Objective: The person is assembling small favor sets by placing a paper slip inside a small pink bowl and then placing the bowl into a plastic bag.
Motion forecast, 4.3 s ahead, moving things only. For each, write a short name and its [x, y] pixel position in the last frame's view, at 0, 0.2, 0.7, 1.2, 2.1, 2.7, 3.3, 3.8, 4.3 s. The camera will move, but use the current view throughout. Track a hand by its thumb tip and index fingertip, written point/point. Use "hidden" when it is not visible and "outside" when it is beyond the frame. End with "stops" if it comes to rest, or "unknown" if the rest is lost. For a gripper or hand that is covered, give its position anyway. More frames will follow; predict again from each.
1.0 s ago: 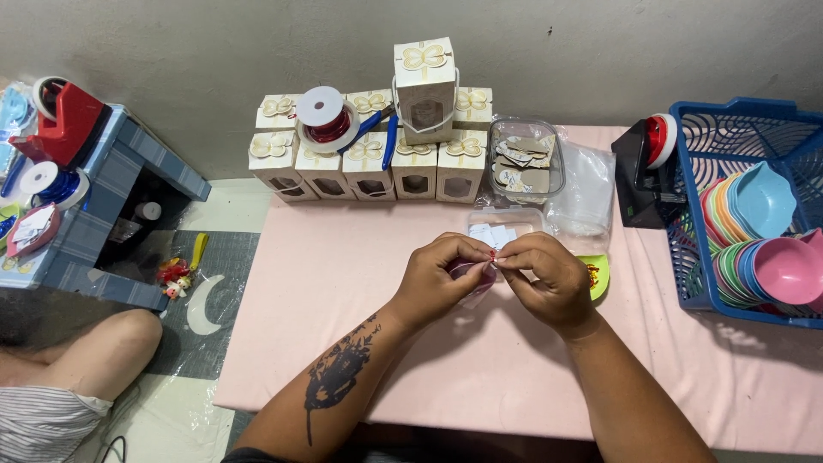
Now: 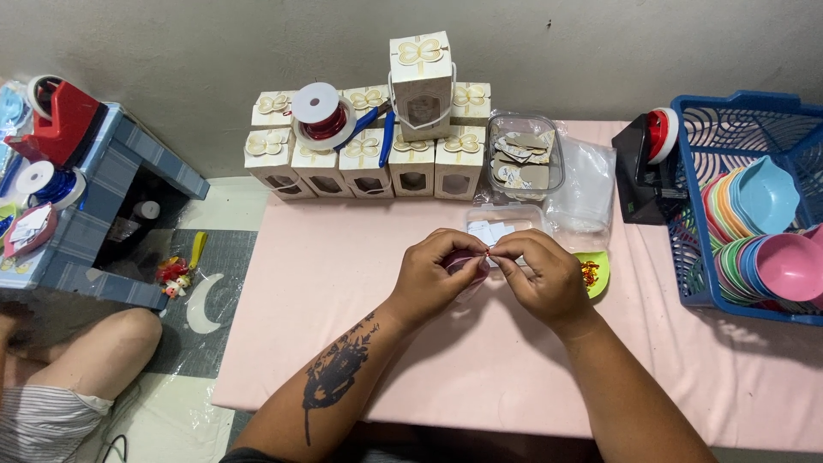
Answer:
small pink bowl in clear plastic bag: [465, 268] [465, 267] [467, 268] [467, 282] [472, 264] [437, 224] stops
left hand: [480, 260]/[482, 252] [481, 260]/[483, 247] [478, 260]/[483, 253] [478, 260]/[473, 242] [496, 284]/[491, 232] [447, 249]/[428, 226] [492, 281]/[495, 258] [488, 275]/[485, 260] [489, 277]/[485, 262]
right hand: [496, 251]/[495, 254] [495, 253]/[496, 255] [498, 256]/[497, 254] [491, 256]/[486, 249] [505, 254]/[508, 253] [499, 253]/[507, 230] [528, 238]/[517, 231] [602, 230]/[589, 225] [564, 245]/[570, 210]

